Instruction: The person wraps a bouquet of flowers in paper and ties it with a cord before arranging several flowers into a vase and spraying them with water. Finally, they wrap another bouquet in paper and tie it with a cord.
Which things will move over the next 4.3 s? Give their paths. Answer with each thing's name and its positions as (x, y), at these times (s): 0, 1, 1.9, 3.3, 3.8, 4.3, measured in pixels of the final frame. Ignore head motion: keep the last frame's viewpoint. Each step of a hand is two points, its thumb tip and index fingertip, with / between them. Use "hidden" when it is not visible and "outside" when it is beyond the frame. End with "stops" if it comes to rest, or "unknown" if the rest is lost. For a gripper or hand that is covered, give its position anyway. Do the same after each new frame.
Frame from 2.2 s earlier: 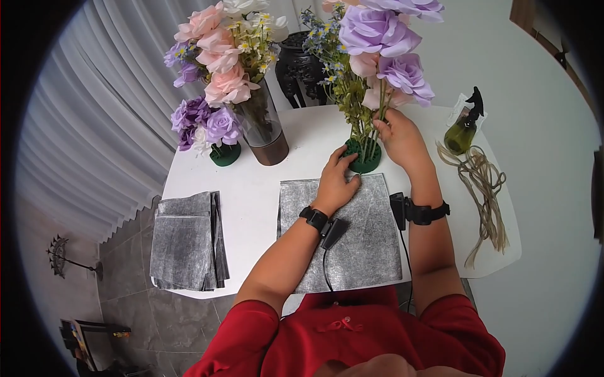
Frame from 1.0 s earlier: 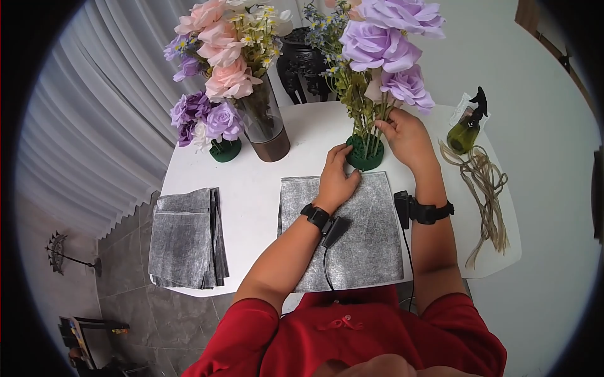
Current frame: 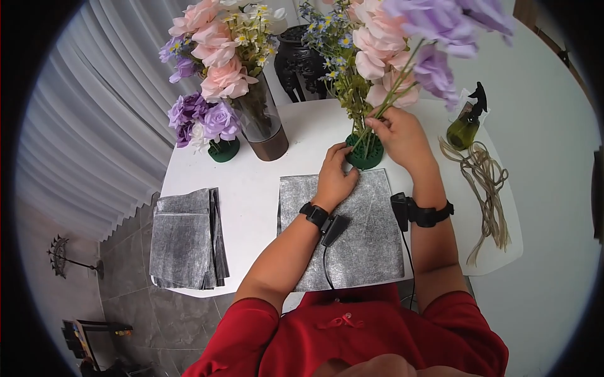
purple rose stem: (434, 47) (389, 49) (391, 55) (408, 45) (398, 51) (398, 57)
right hand: (371, 121)/(373, 118) (366, 124)/(372, 124) (364, 129)/(374, 130) (369, 123)/(374, 121) (364, 127)/(371, 127) (362, 136)/(368, 134)

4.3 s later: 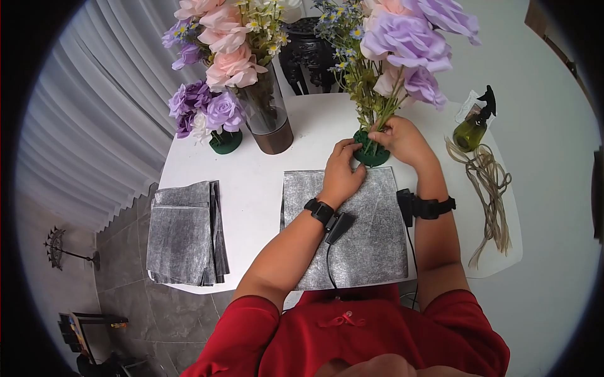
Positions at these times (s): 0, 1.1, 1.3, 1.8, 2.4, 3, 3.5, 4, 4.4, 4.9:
purple rose stem: (413, 55) (351, 52) (316, 52) (293, 49) stops
round green holder with tall flowers: (372, 148) (358, 140) (350, 140) (337, 137) (328, 133) stops
left hand: (361, 165)/(359, 145) (354, 161)/(338, 132) (351, 159)/(331, 130) (342, 155)/(324, 131) (333, 153)/(324, 140) (339, 154)/(342, 145) (340, 147)/(343, 144) (304, 111)/(307, 107) (252, 110)/(237, 109) (284, 129)/(254, 115)
right hand: (372, 133)/(377, 131) (359, 141)/(379, 129) (359, 140)/(371, 132) (366, 137)/(362, 135) (372, 135)/(368, 133) (369, 137)/(365, 135) (369, 135)/(366, 132) (360, 150)/(362, 147) (359, 162)/(359, 152) (360, 157)/(359, 150)

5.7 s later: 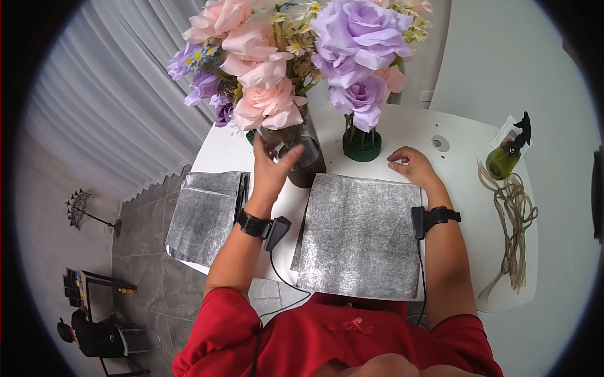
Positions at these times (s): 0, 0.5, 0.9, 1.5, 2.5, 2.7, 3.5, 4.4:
glass vase with brown base and mixed flowers: (297, 149) (291, 148) (285, 149) (280, 147) (263, 144) (261, 145) (272, 150) (270, 151)
pink rose stem: (253, 58) (245, 59) (248, 62) (256, 54) (225, 16) outside (192, 73) (190, 73)
left hand: (301, 150)/(271, 129) (272, 108)/(261, 92) (275, 106)/(264, 94) (288, 111)/(257, 90) (276, 108)/(242, 84) (273, 107)/(242, 83) (286, 109)/(261, 88) (284, 109)/(260, 84)
right hand: (391, 166)/(391, 161) (391, 166)/(392, 161) (392, 159)/(393, 155) (388, 164)/(388, 160) (271, 63)/(266, 48) (254, 26)/(266, 14) (249, 129)/(243, 105) (227, 97)/(228, 74)

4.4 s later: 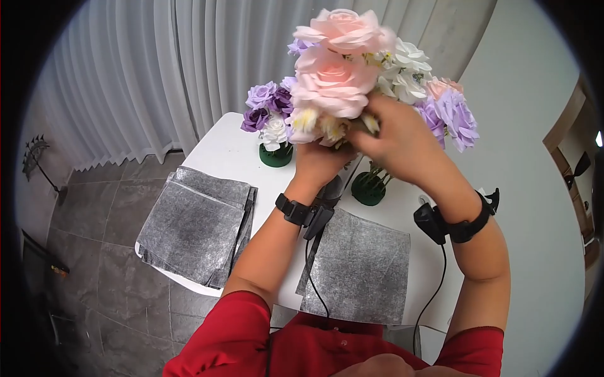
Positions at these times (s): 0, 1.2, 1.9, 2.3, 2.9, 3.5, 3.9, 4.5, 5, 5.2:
pink rose stem: (335, 75) (323, 72) (295, 52) stops
pink rose stem: hidden hidden (399, 59) (393, 60) (399, 59) (432, 50) (430, 50) (400, 55) (426, 64) (423, 58)
left hand: (357, 146)/(341, 114) (358, 149)/(343, 125) (324, 134)/(326, 117) (322, 135)/(324, 119) stops
right hand: (360, 122)/(362, 101) (375, 130)/(368, 114) (386, 144)/(386, 132) (397, 130)/(399, 109) (388, 108)/(381, 102) (421, 71)/(414, 67) (404, 77)/(404, 61) (375, 116)/(375, 100) (403, 122)/(412, 100) (420, 104)/(429, 81)

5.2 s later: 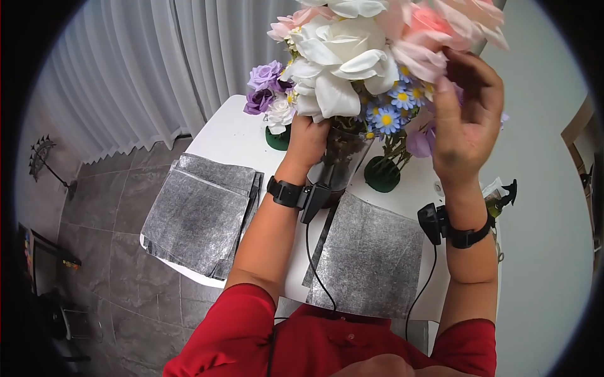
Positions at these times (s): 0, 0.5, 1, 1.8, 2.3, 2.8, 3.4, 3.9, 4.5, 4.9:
glass vase with brown base and mixed flowers: (340, 163) (340, 163) (343, 163) (341, 164) (342, 163) (342, 163) (356, 162) (350, 160) (357, 158) (349, 157)
pink rose stem: (293, 24) (293, 24) (293, 24) (293, 24) (293, 24) (293, 24) (295, 36) (307, 42) (310, 36) (313, 38)
pink rose stem: (444, 28) (447, 47) (454, 47) (445, 53) (441, 68) (441, 68) (460, 73) (467, 63) (478, 48) hidden
left hand: (327, 119)/(334, 102) (330, 119)/(335, 102) (322, 119)/(333, 101) (335, 118)/(337, 95) (334, 117)/(340, 101) (338, 119)/(341, 102) (347, 128)/(351, 111) (353, 121)/(319, 88) (347, 115)/(307, 83) (329, 105)/(323, 88)
right hand: (441, 82)/(452, 56) (483, 73)/(481, 50) (364, 73)/(357, 44) (444, 13)/(442, 6) (474, 21)/(474, 6) (395, 132)/(402, 103) (457, 169)/(456, 158) (476, 172)/(477, 161) (481, 175)/(483, 166) (470, 175)/(471, 168)

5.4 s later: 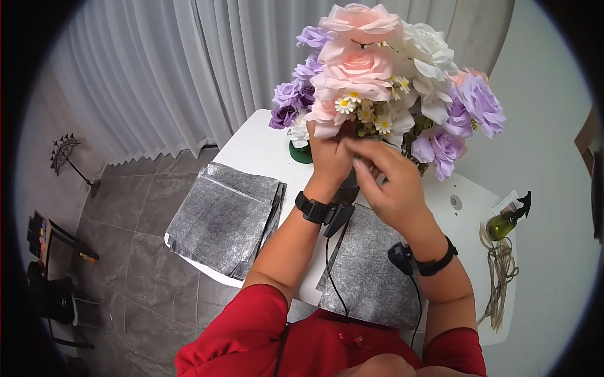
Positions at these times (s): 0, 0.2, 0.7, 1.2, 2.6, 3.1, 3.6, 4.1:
glass vase with brown base and mixed flowers: (349, 177) (351, 178) (358, 163) (359, 167) (354, 166) stops
pink rose stem: (354, 71) (368, 64) (410, 46) (354, 38) (373, 67) (344, 57) (330, 49) (333, 45)
left hand: (348, 126)/(342, 111) (357, 131)/(350, 118) (367, 126)/(335, 99) (357, 125)/(346, 108) (345, 122)/(329, 103) (342, 127)/(329, 111) (335, 129)/(330, 114) (372, 205)/(372, 198)
right hand: (360, 164)/(358, 146) (349, 132)/(366, 101) (399, 95)/(405, 85) (350, 91)/(355, 78) (412, 207)/(409, 200) (435, 206)/(435, 201) (435, 206)/(432, 201) (432, 208)/(429, 203)

